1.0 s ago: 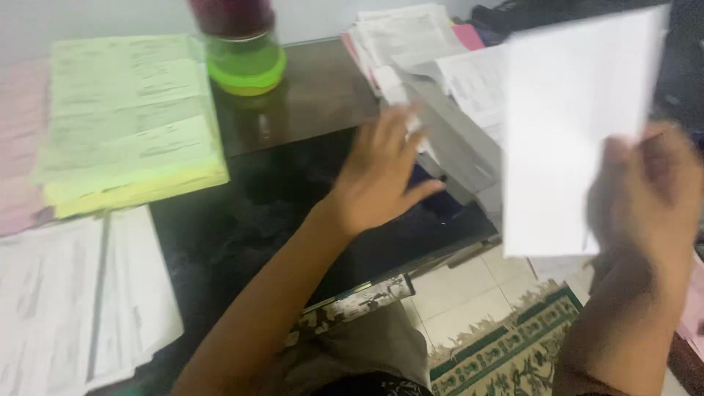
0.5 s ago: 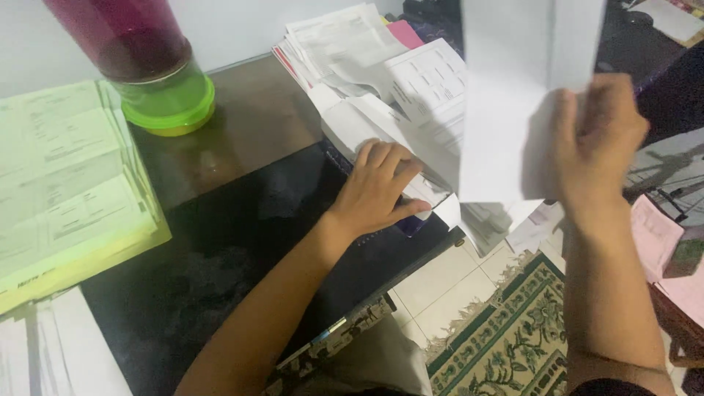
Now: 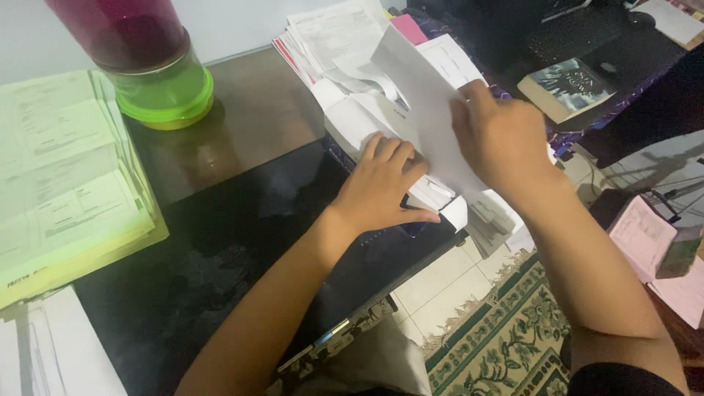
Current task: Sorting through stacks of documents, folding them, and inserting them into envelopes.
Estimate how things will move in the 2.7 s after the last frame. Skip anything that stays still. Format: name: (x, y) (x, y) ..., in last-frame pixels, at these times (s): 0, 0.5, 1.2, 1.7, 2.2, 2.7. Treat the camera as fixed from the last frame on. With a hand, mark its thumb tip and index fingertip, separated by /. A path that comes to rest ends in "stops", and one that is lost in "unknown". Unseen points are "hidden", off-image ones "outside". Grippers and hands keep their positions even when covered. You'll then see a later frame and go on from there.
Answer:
white envelope: (437, 119) (407, 124) (398, 136) (391, 133) (395, 141) hidden
left hand: (438, 220)/(422, 171) (440, 220)/(416, 166) (432, 224)/(412, 172) (427, 223)/(413, 166) (402, 208)/(378, 141) (395, 200)/(381, 137)
right hand: (461, 106)/(467, 98) (432, 115)/(437, 113) (402, 139)/(413, 133) (371, 118)/(386, 114) (374, 116)/(388, 119) (370, 121)/(397, 128)

